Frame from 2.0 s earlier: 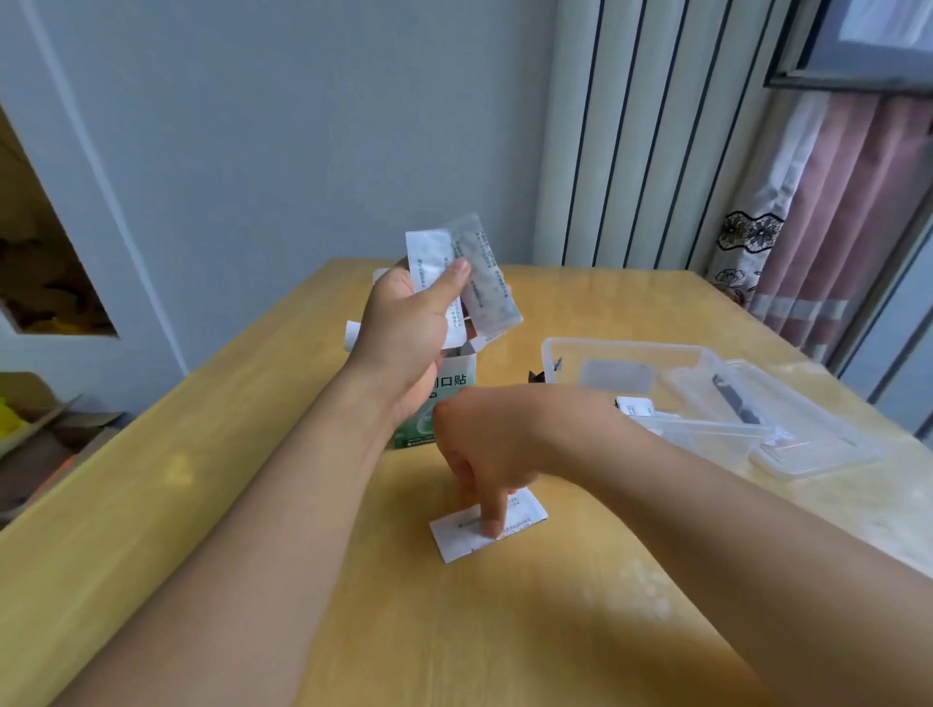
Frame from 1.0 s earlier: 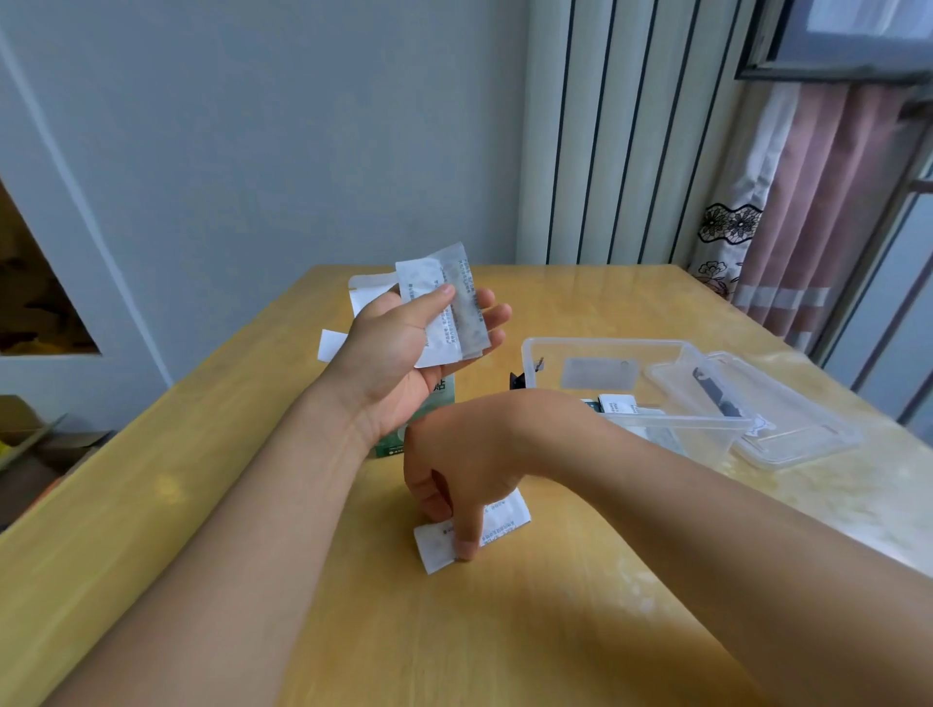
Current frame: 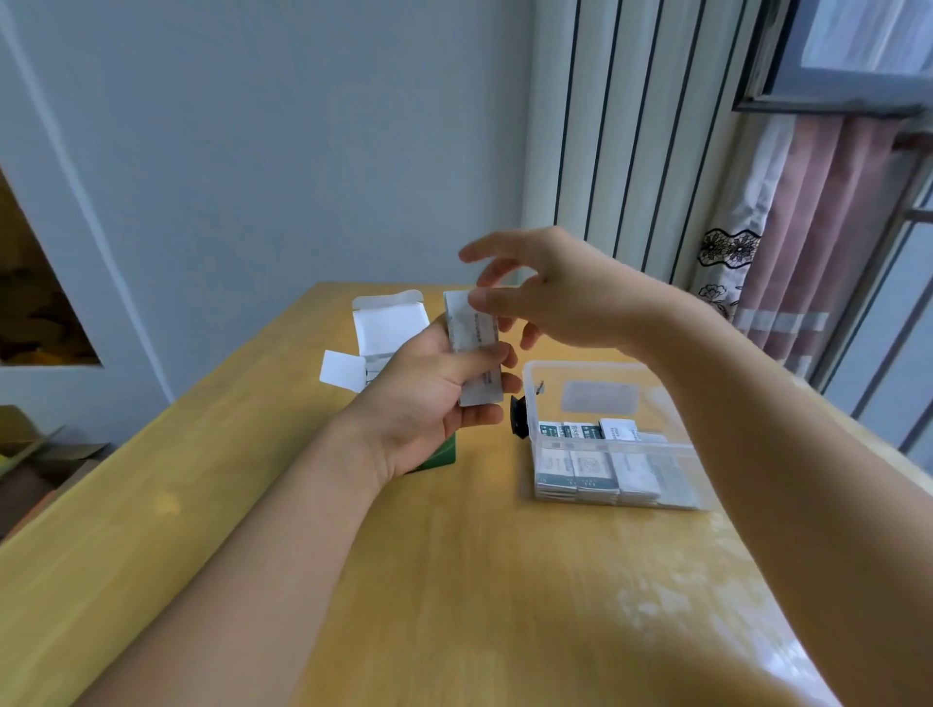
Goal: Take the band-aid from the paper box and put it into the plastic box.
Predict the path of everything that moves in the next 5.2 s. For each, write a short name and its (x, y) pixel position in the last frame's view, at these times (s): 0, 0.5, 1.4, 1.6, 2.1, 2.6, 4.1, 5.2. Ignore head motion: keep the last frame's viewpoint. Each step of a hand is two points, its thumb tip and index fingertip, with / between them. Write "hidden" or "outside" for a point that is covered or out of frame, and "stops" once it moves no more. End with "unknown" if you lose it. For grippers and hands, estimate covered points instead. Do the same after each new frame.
small bunch of wrapped band-aids: (472, 348) (485, 341) (507, 358) (521, 359) (678, 439) (670, 451) (667, 466) (667, 466)
left hand: (507, 337)/(514, 325) (531, 355)/(499, 336) (484, 310)/(543, 347) (492, 309)/(558, 353) (571, 401)/(568, 413) (572, 411)/(564, 418) (426, 277)/(431, 286) (372, 302)/(379, 323)
right hand: (473, 295)/(464, 258) (502, 310)/(493, 303) (514, 305)/(508, 321) (530, 304)/(527, 319) (660, 397)/(652, 394) (656, 395)/(656, 397) (523, 325)/(519, 323) (425, 332)/(438, 330)

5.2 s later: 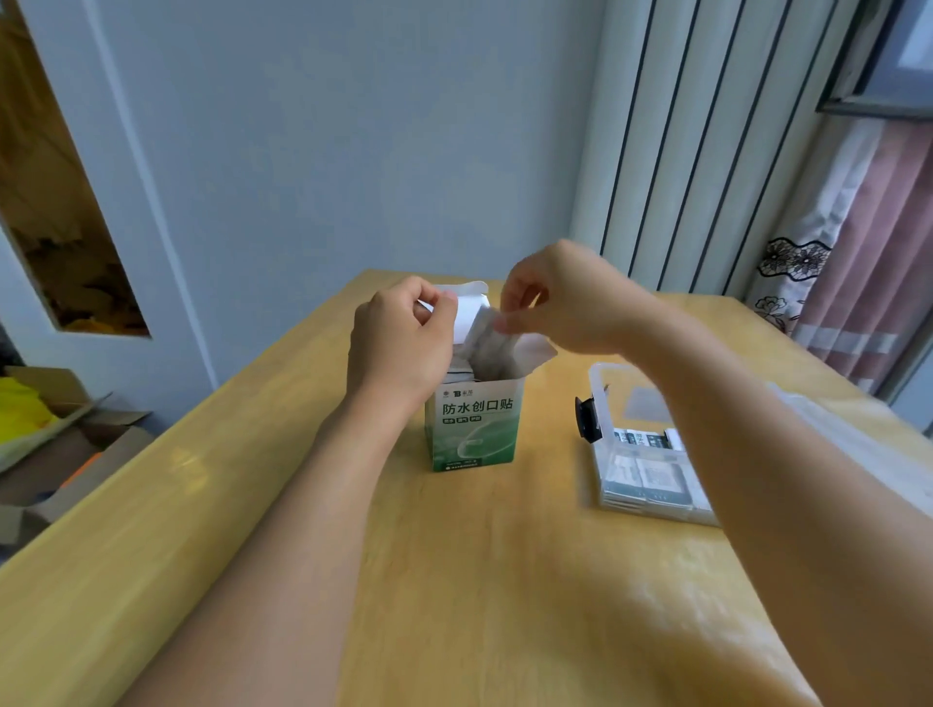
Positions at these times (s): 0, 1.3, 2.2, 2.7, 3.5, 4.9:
stack of wrapped band-aids: (496, 347) (552, 336) (546, 340) (573, 343) (747, 384) (641, 367)
left hand: (443, 290)/(448, 312) (541, 283)/(612, 306) (521, 302)/(588, 328) (550, 293)/(626, 348) (633, 340)/(661, 389) (626, 339)/(682, 364)
right hand: (495, 324)/(510, 323) (546, 400)/(518, 280) (544, 411)/(510, 261) (571, 279)/(557, 286) (746, 340)/(740, 346) (670, 320)/(658, 329)

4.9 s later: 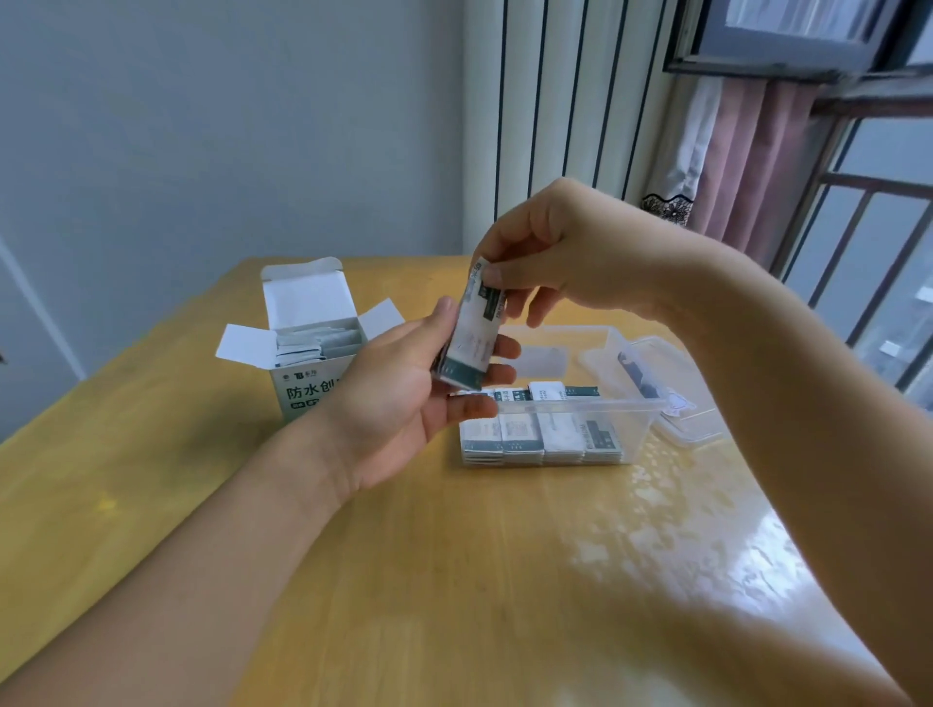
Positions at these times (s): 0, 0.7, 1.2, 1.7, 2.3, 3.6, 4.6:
stack of wrapped band-aids: (472, 325) (600, 395) (601, 405) (602, 411) (599, 413) (601, 422) hidden
left hand: (450, 299)/(510, 317) (492, 368)/(504, 367) (497, 378)/(506, 375) (496, 378)/(504, 373) (496, 376)/(504, 371) (496, 374)/(504, 367) (272, 283)/(287, 293)
right hand: (494, 276)/(486, 286) (587, 359)/(575, 355) (586, 367)/(570, 358) (581, 369)/(574, 360) (586, 384)/(577, 357) (578, 384)/(565, 364) (323, 348)/(306, 346)

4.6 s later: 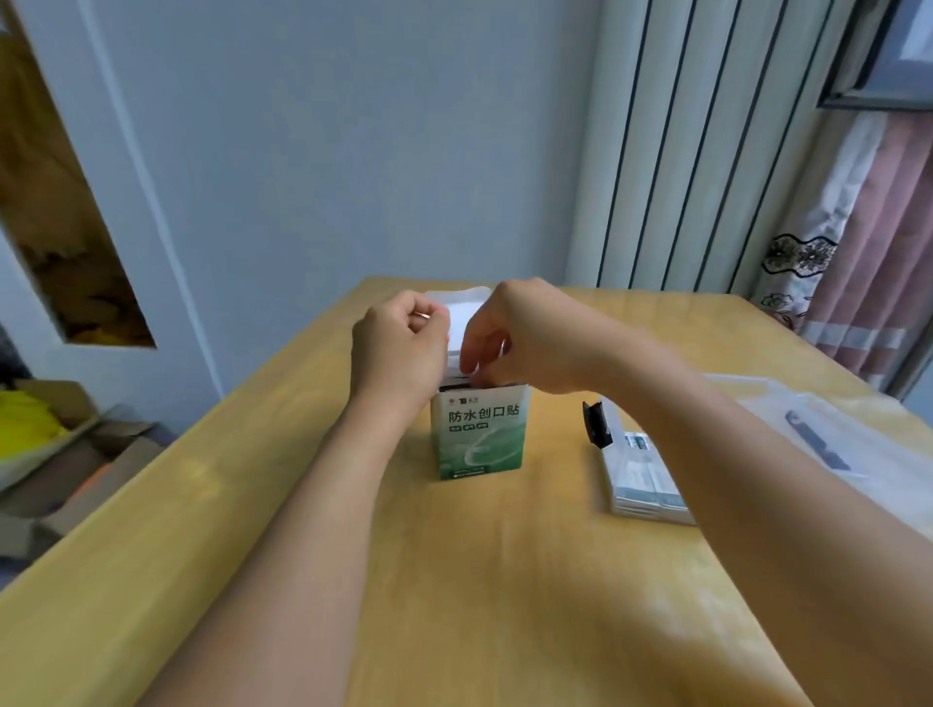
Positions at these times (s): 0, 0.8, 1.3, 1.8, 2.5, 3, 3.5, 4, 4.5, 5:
thin bunch of wrapped band-aids: hidden hidden hidden (489, 338) (544, 330) (581, 350) (599, 351) (615, 342) (630, 356) (711, 374)
stack of green and white band-aids: hidden hidden hidden (484, 339) (537, 331) (560, 348) (571, 346) (558, 335) (574, 343) (587, 356)
left hand: (435, 309)/(448, 320) (452, 291)/(473, 328) (434, 278)/(467, 331) (471, 278)/(437, 347) (518, 278)/(571, 304) (542, 290)/(598, 319) (562, 314)/(620, 336) (566, 322)/(609, 327) (575, 331)/(616, 341) (579, 338)/(618, 356)
right hand: (479, 376)/(465, 372) (494, 356)/(492, 355) (486, 378)/(473, 376) (511, 320)/(518, 320) (552, 271)/(536, 256) (572, 306)/(542, 279) (579, 321)/(555, 285) (596, 306)/(594, 287) (614, 332)/(600, 316) (705, 353)/(681, 345)

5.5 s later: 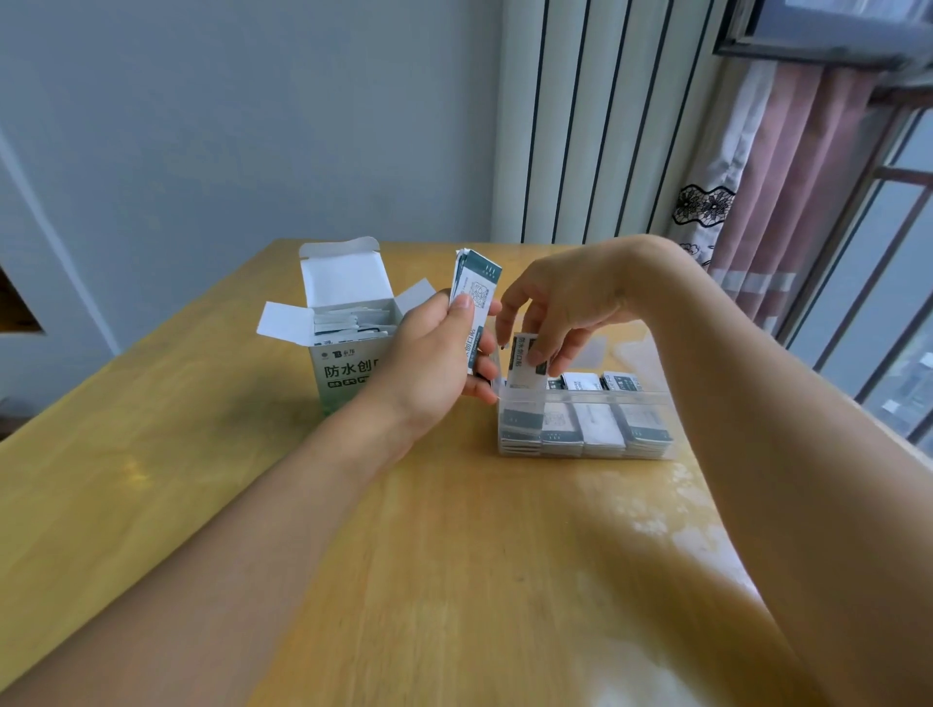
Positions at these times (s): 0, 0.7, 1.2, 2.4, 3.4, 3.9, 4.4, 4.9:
thin bunch of wrapped band-aids: (525, 386) (518, 405) (520, 412) stops
stack of green and white band-aids: (471, 308) (472, 305) (462, 293) (455, 227) (511, 324) (495, 278) (497, 290) (504, 296)
left hand: (462, 290)/(502, 307) (463, 290)/(506, 308) (451, 272)/(510, 286) (459, 240)/(473, 215) (505, 298)/(557, 336) (476, 259)/(531, 291) (466, 274)/(530, 294) (479, 276)/(538, 310)
right hand: (536, 363)/(505, 347) (523, 383)/(501, 366) (556, 306)/(523, 283) (486, 279)/(471, 290) (490, 269)/(488, 278) (499, 226)/(490, 225) (506, 229)/(479, 244) (515, 255)/(501, 264)

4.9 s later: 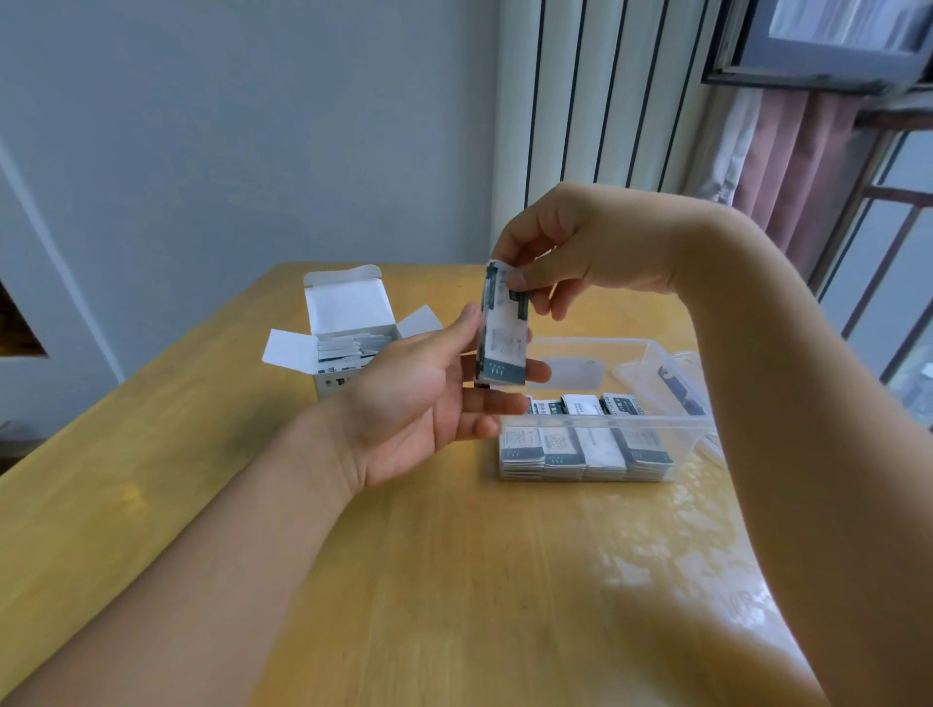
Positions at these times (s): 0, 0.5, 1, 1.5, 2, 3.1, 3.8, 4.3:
stack of green and white band-aids: (504, 324) (566, 404) (556, 418) (555, 423) (556, 428) (567, 434) stops
left hand: (480, 306)/(538, 338) (518, 364)/(518, 372) (522, 381)/(519, 388) (523, 379)/(526, 410) (541, 381)/(512, 438) (554, 383)/(510, 447) (559, 381)/(504, 442) (558, 377)/(508, 440)
right hand: (515, 284)/(502, 293) (573, 362)/(562, 368) (570, 383)/(559, 386) (540, 402)/(538, 375) (555, 410)/(555, 388) (534, 398)/(551, 389) (539, 393)/(564, 393) (529, 394)/(550, 381)

